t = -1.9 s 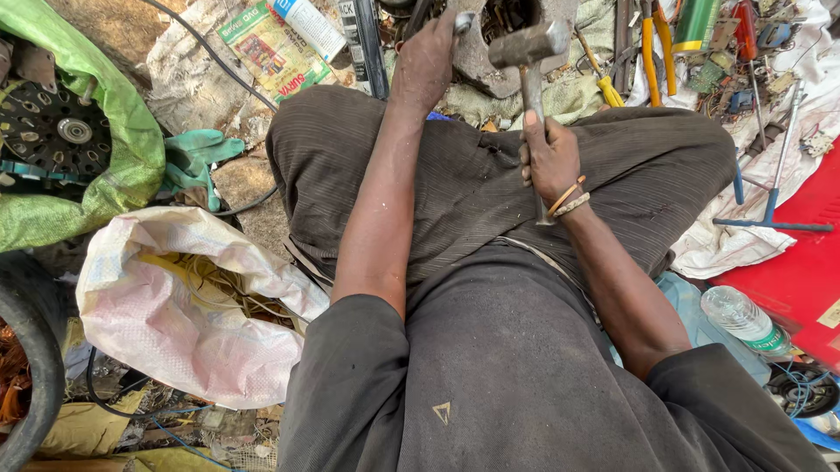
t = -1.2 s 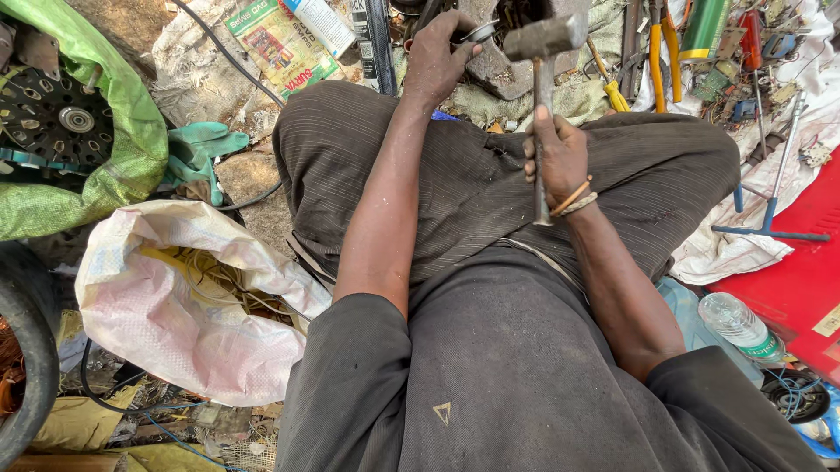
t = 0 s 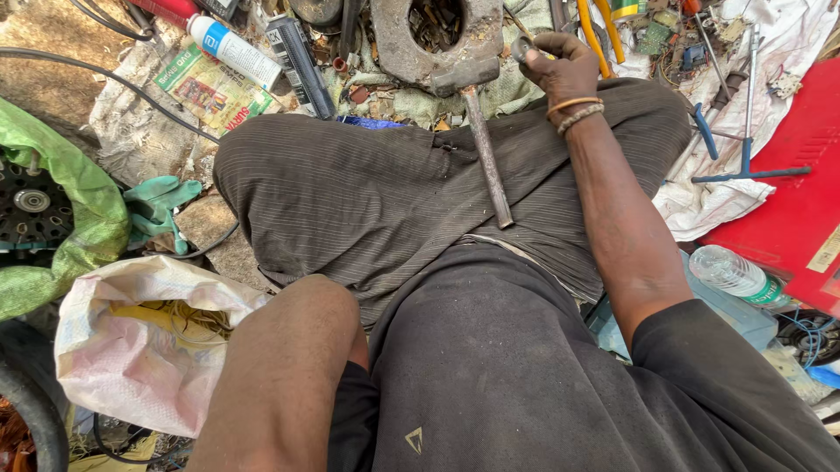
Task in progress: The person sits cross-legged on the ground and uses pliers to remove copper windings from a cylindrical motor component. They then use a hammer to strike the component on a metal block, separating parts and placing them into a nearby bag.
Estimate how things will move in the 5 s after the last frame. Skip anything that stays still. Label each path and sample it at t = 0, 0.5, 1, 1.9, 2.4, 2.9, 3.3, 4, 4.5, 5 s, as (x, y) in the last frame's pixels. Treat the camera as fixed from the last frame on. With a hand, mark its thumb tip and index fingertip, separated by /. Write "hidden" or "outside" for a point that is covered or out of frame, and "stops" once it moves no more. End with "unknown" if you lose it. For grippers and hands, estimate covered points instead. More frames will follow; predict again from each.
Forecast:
small round metal cap: (525, 50) outside (558, 17) (536, 77) (406, 170) (427, 219) (441, 233) (443, 169) (445, 115) hidden
left hand: outside/(391, 426) (199, 155)/(328, 173) (215, 146)/(266, 132) (544, 105)/(531, 37) (379, 100)/(404, 105) (430, 161)/(442, 168) (448, 184)/(456, 192) (399, 174)/(401, 157) (310, 211)/(297, 179) (14, 364)/outside
right hand: (535, 54)/(540, 34) outside (536, 4)/(543, 1) (531, 86)/(510, 68) (524, 4)/outside (506, 12)/outside outside (417, 119)/(391, 135) (463, 74)/(435, 96) outside

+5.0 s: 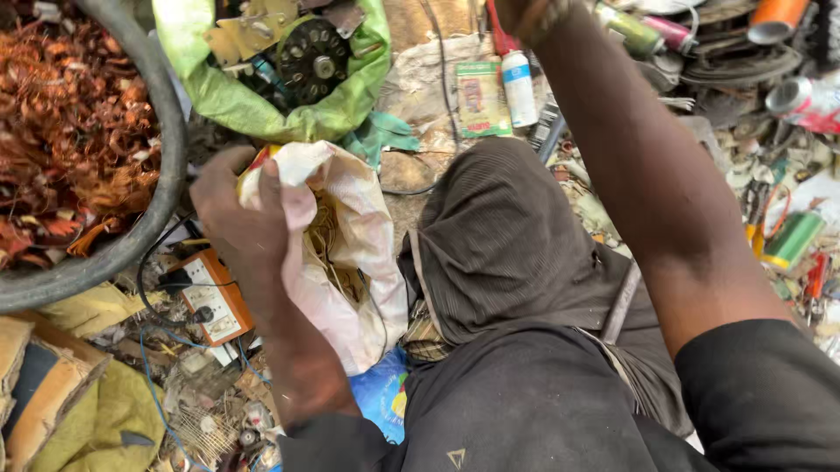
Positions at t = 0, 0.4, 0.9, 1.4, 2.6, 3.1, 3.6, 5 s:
metal-handled hammer: (627, 288) (627, 288) (627, 288) (627, 288) (643, 254) (637, 257) (630, 263) (674, 265)
green sack of metal parts: (276, 63) (296, 79) (287, 69) (287, 83) (340, 73) stops
dark spray can with blue and gold trim: (538, 37) (538, 37) (538, 37) (538, 37) (537, 14) (573, 58) (605, 98) (591, 157)
left hand: (272, 165)/(247, 153) (219, 114)/(220, 119) (213, 118)/(196, 107) (186, 112)/(163, 101) (582, 30)/outside unknown
right hand: outside (391, 12)/(387, 20) (360, 6)/(362, 14) (413, 8)/(423, 18) (619, 306)/(645, 282) (608, 293)/(645, 269) (609, 287)/(639, 270) (643, 281)/(645, 279)

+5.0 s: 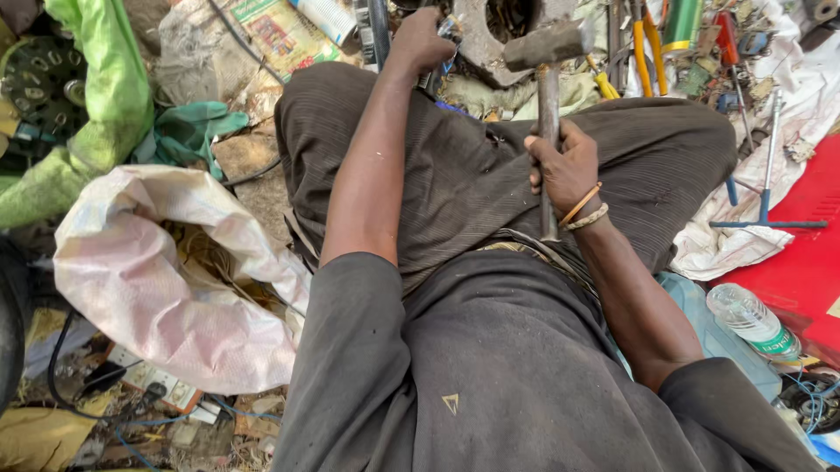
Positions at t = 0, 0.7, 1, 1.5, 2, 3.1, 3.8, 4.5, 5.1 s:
metal-handled hammer: (547, 105) (560, 105) (770, 3) (608, 14) (519, 62) (534, 119) stops
dark spray can with blue and gold trim: (442, 37) (450, 21) (451, 30) (447, 25) (450, 28) (494, 56) outside (471, 0) hidden
left hand: (454, 40)/(444, 6) (426, 33)/(432, 19) (427, 34)/(432, 27) (422, 30)/(426, 28) (423, 31)/(426, 29) (485, 82)/(484, 47) (493, 41)/outside outside outside
right hand: (529, 139)/(533, 136) (538, 133)/(542, 137) (662, 35)/(676, 23) (570, 56)/(586, 52) (512, 108)/(522, 109) (547, 70)/(550, 46) (467, 16)/outside (478, 9)/outside (511, 148)/(504, 136)

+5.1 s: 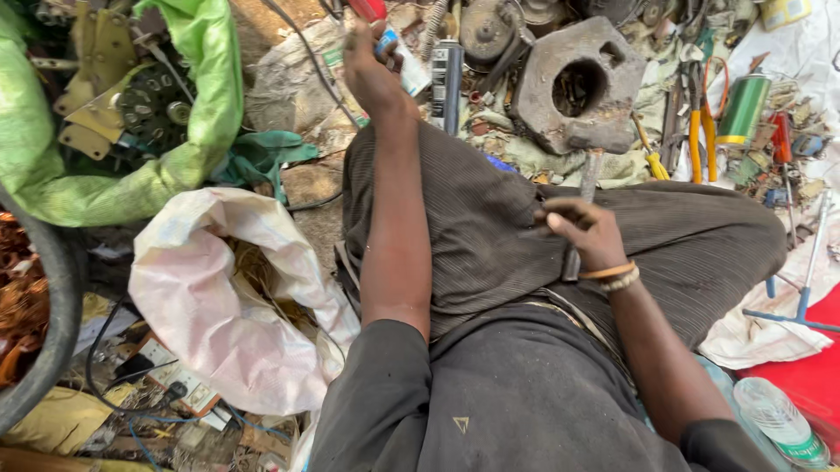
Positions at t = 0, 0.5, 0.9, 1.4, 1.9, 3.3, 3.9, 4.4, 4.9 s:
metal-handled hammer: (589, 181) (589, 181) (586, 181) (658, 149) (584, 136) (579, 132) (627, 125) (647, 125) (783, 119)
black spray can with white lettering: (446, 87) (479, 79) (528, 125) (525, 85) (516, 92) (515, 94) (523, 100) (517, 104) (522, 99)
left hand: (366, 23)/(376, 23) (497, 68)/(466, 23) (528, 144)/(522, 98) (496, 103)/(499, 75) (483, 91)/(494, 77) (484, 97)/(496, 76) (497, 126)/(495, 97) (494, 131)/(493, 100) (491, 117)/(494, 96)
right hand: (558, 213)/(552, 201) (577, 217)/(576, 205) (565, 168)/(571, 165) (632, 165)/(646, 148) (563, 139)/(568, 154) (563, 162)/(565, 179) (612, 147)/(608, 148) (600, 160)/(599, 168) (697, 165)/(665, 158)

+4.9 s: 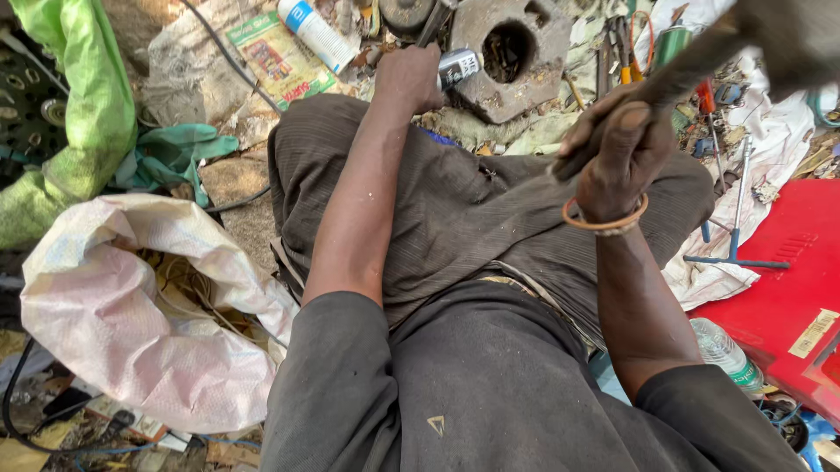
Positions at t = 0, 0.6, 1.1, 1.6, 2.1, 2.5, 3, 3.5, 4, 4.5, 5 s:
metal-handled hammer: (696, 66) (762, 77) (626, 73) (581, 75) (515, 89) (584, 74) (603, 72) (582, 73) (550, 86) (547, 74) (534, 82)
left hand: (425, 90)/(425, 67) (427, 95)/(425, 68) (427, 96)/(424, 70) (425, 77)/(427, 58) (428, 79)/(429, 55) (429, 88)/(428, 62) (423, 87)/(425, 68) (423, 75)/(432, 46) (420, 71)/(434, 46) (425, 73)/(437, 41) (422, 76)/(430, 51)
right hand: (621, 122)/(592, 117) (654, 99)/(624, 93) (583, 106)/(579, 104) (564, 118)/(561, 136) (510, 123)/(508, 146) (541, 108)/(532, 123) (560, 108)/(537, 122) (558, 122)/(548, 143) (537, 131)/(530, 155) (538, 112)/(529, 138) (528, 118)/(521, 145)

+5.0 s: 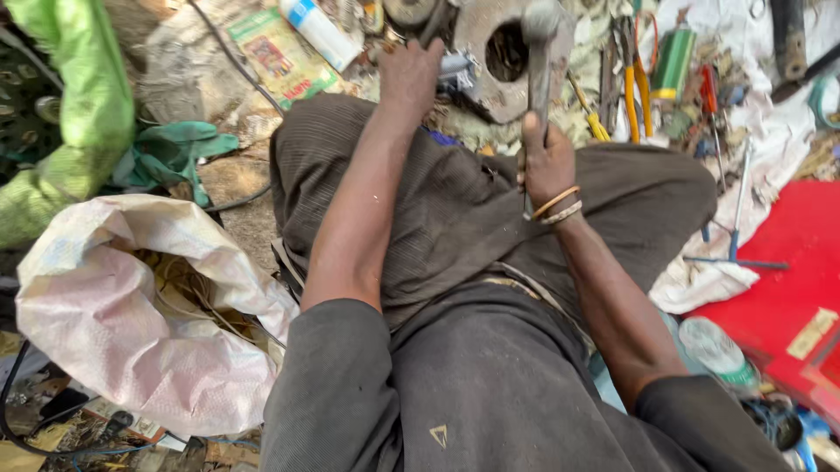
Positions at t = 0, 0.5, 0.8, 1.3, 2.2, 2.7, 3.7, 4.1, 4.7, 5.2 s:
metal-handled hammer: (539, 81) (525, 105) (589, 89) (614, 75) (534, 88) (515, 107) (503, 174) (503, 174) (517, 154) (528, 159)
black spray can with white lettering: (453, 72) (452, 71) (457, 72) (459, 70) (458, 80) (453, 76) (476, 61) (458, 50) (467, 32) (472, 57)
left hand: (425, 74)/(434, 48) (419, 81)/(431, 48) (438, 97)/(431, 67) (436, 100)/(430, 80) (439, 111)/(431, 79) (438, 113)/(425, 80) (466, 100)/(467, 34) (445, 86)/(430, 29) (462, 69)/outside (440, 89)/(454, 29)
right hand: (533, 118)/(525, 145) (515, 133)/(514, 158) (557, 139)/(541, 160) (584, 132)/(557, 158) (515, 117)/(522, 140) (513, 132)/(504, 164) (578, 43)/(574, 28) outside (489, 170)/(521, 146) (501, 181)/(510, 174)

